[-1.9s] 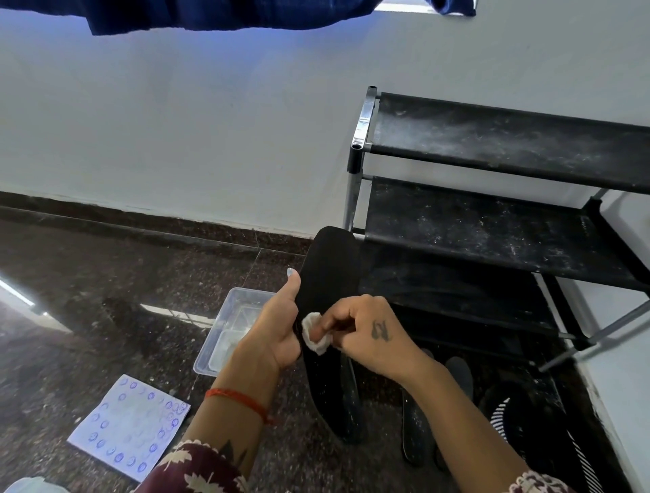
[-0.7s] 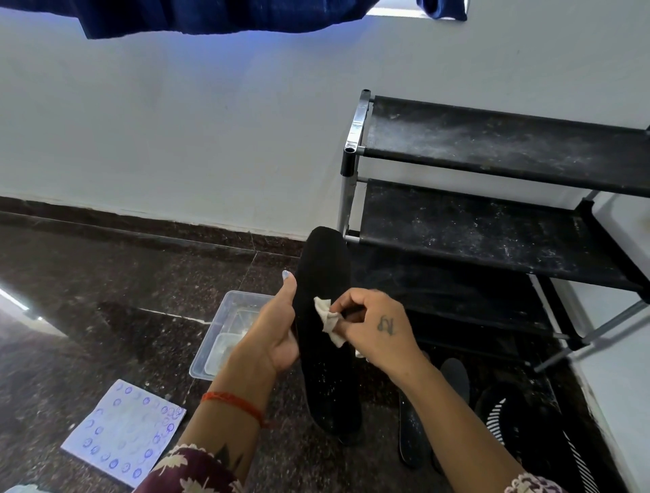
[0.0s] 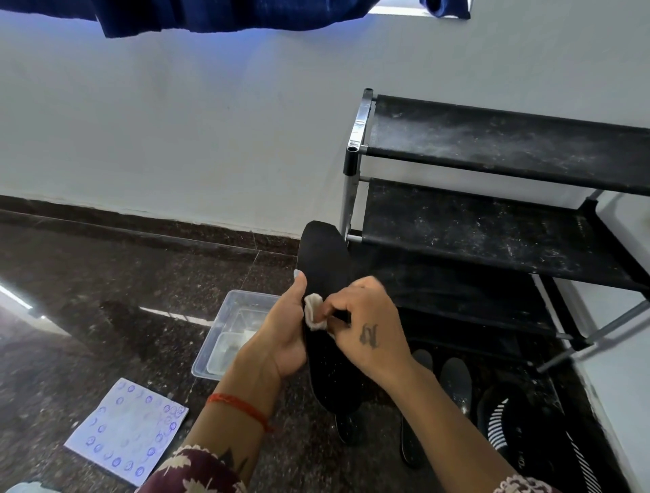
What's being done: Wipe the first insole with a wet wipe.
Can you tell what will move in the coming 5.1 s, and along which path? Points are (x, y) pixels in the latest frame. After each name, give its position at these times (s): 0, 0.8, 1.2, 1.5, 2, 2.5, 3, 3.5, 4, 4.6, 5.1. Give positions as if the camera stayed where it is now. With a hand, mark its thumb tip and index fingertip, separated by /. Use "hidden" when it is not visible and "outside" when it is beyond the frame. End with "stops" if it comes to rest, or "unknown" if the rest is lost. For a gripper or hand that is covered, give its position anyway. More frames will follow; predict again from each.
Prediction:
black insole: (327, 330) (321, 299) (322, 333) (318, 310) (320, 338) (321, 324) (316, 316) (314, 303) (311, 307) (312, 309) (313, 300)
white wet wipe: (314, 311) (306, 329) (319, 306) (316, 344) (309, 309) (319, 294) (328, 297) (322, 330) (309, 357) (306, 356) (299, 336)
left hand: (303, 269)/(342, 304) (301, 265)/(344, 294) (299, 259)/(353, 293) (294, 263)/(345, 286) (295, 263)/(351, 294) (305, 264)/(360, 300) (289, 259)/(354, 280) (281, 261)/(338, 280) (276, 263)/(329, 278) (277, 264)/(328, 279) (281, 263)/(335, 282)
right hand: (328, 317)/(315, 320) (332, 334)/(309, 342) (329, 320)/(316, 302) (339, 340)/(315, 350) (316, 321)/(301, 304) (323, 310)/(311, 290) (347, 308)/(327, 305) (346, 331)/(326, 337) (336, 351)/(309, 364) (335, 354)/(307, 365) (320, 348)/(300, 353)

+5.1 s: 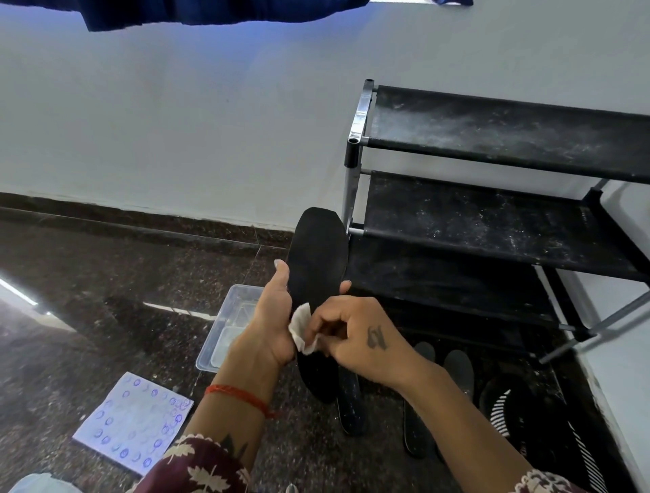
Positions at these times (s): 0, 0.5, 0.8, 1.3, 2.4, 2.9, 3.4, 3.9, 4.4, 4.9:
black insole: (315, 293) (306, 298) (316, 300) (310, 293) (317, 268) (317, 280) (313, 285) (313, 280) (310, 275) (312, 271)
white wet wipe: (302, 328) (320, 305) (311, 344) (327, 312) (316, 292) (326, 324) (306, 335) (299, 321) (331, 308) (331, 324)
left hand: (282, 257)/(337, 275) (283, 254)/(344, 273) (280, 258)/(332, 272) (276, 256)/(333, 267) (289, 252)/(351, 275) (284, 255)/(337, 268) (286, 254)/(336, 267) (290, 254)/(344, 272) (280, 250)/(335, 258) (282, 252)/(336, 257)
right hand: (322, 340)/(303, 345) (332, 318)/(318, 311) (326, 348)/(309, 358) (324, 321)/(327, 317) (326, 302)/(316, 293) (340, 323)/(326, 330) (322, 337)/(306, 341) (306, 331)/(299, 323) (349, 308)/(333, 312) (337, 325)/(330, 332)

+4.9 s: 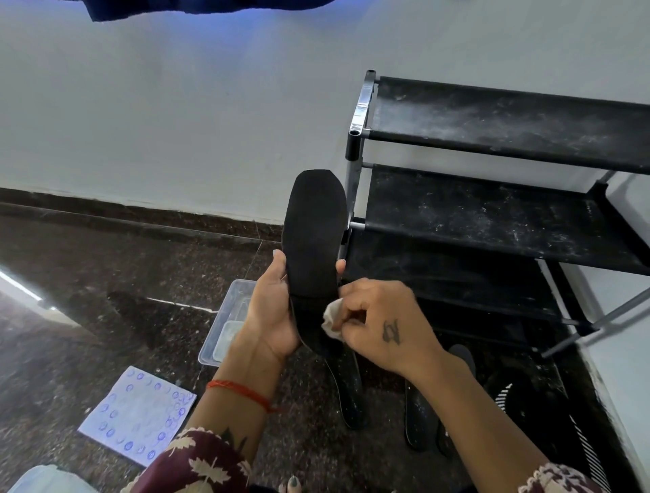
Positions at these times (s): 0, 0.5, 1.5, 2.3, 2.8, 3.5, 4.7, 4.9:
black insole: (313, 265) (314, 271) (312, 273) (315, 274) (313, 280) (332, 290) (319, 335) (317, 342)
white wet wipe: (332, 318) (300, 322) (358, 298) (332, 294) (364, 286) (383, 252) (341, 320) (340, 334)
left hand: (283, 246)/(337, 251) (285, 238)/(345, 252) (289, 242)/(337, 251) (292, 247)/(335, 256) (290, 242)/(337, 258) (307, 256)/(341, 258) (302, 305)/(316, 312) (306, 324)/(314, 324)
right hand: (338, 319)/(331, 327) (315, 326)/(299, 329) (363, 294)/(358, 303) (343, 296)/(329, 295) (370, 285)/(365, 293) (394, 262)/(377, 255) (337, 316)/(336, 317) (337, 332)/(336, 334)

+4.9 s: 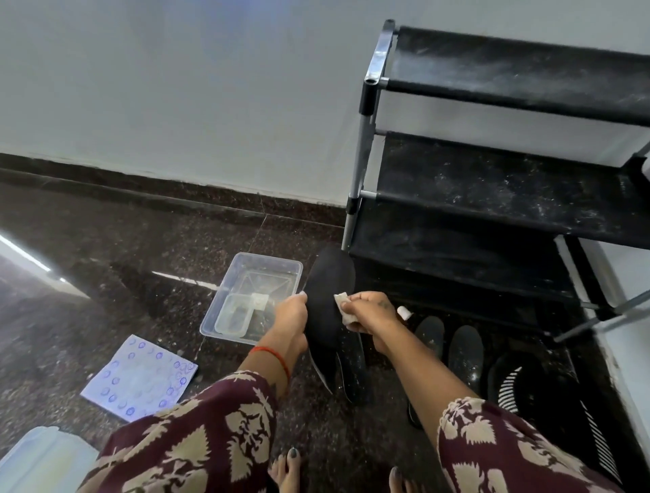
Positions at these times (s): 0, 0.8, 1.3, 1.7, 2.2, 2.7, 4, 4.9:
black insole: (322, 310) (307, 332) (311, 322) (308, 329) stops
white wet wipe: (345, 308) (312, 345) (317, 341) (358, 346) (356, 350) (377, 319) (371, 263) (373, 279)
black insole with white specks: (351, 356) (351, 356) (351, 356) (344, 319) (349, 321) (406, 362) (426, 365) (428, 347)
left hand: (309, 296)/(318, 297) (290, 352)/(289, 350) (282, 348)/(277, 350) (328, 350)/(324, 348) (336, 352)/(336, 351) (343, 333)/(350, 334) (360, 256)/(403, 274) (349, 247)/(413, 270)
right hand: (343, 306)/(341, 308) (309, 337)/(309, 346) (315, 328)/(315, 337) (362, 340)/(360, 343) (358, 345)/(356, 345) (376, 308)/(378, 313) (380, 278)/(365, 259) (398, 284)/(370, 280)

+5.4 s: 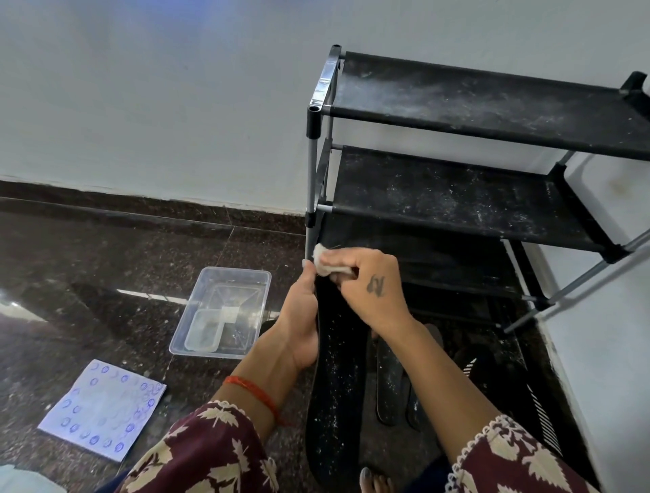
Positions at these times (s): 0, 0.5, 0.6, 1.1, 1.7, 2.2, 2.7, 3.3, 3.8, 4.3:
white wet wipe: (324, 261) (325, 250) (327, 261) (372, 238) (357, 249) (322, 288) (330, 254) (346, 250) (352, 253) (316, 286)
black insole with white specks: (340, 364) (341, 365) (338, 366) (340, 356) (334, 351) (332, 349) (333, 353) (332, 352) (328, 346) (327, 347)
left hand: (312, 261)/(365, 281) (325, 257)/(372, 282) (330, 260)/(370, 285) (321, 261)/(369, 290) (296, 253)/(356, 273) (294, 251)/(356, 273) (300, 251)/(358, 274) (299, 252)/(353, 272) (295, 248)/(347, 269) (291, 246)/(349, 270)
right hand: (335, 271)/(322, 254) (336, 263)/(318, 254) (337, 269)/(320, 260) (390, 246)/(368, 227) (377, 253)/(357, 243) (342, 290)/(316, 288) (342, 270)/(327, 246) (362, 269)/(338, 249) (365, 258)/(352, 246) (338, 289)/(312, 287)

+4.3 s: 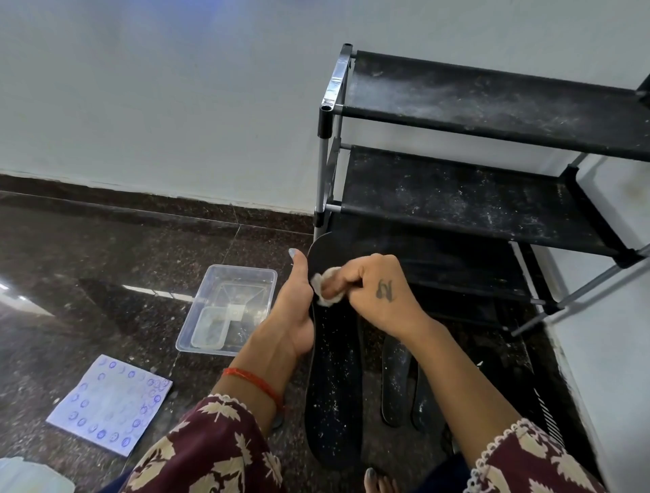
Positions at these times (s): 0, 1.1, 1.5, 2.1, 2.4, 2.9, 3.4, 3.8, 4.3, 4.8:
white wet wipe: (326, 287) (354, 267) (370, 254) (353, 274) (353, 266) (374, 252) (333, 296) (328, 257) (346, 258) (350, 280)
black insole with white specks: (336, 348) (336, 347) (338, 343) (337, 342) (339, 343) (346, 325) (336, 321) (338, 327) (335, 319) (334, 319)
left hand: (301, 246)/(359, 271) (301, 249)/(354, 268) (295, 248)/(349, 269) (295, 249)/(343, 268) (297, 248)/(345, 268) (325, 249)/(378, 276) (304, 251)/(354, 265) (318, 256)/(364, 270) (303, 247)/(361, 262) (304, 248)/(359, 267)
right hand: (348, 290)/(322, 287) (370, 272)/(350, 266) (380, 257)/(364, 245) (357, 273)/(347, 269) (353, 276)/(345, 269) (378, 258)/(371, 253) (342, 297)/(325, 295) (335, 267)/(319, 254) (362, 267)/(343, 258) (362, 281)/(347, 278)

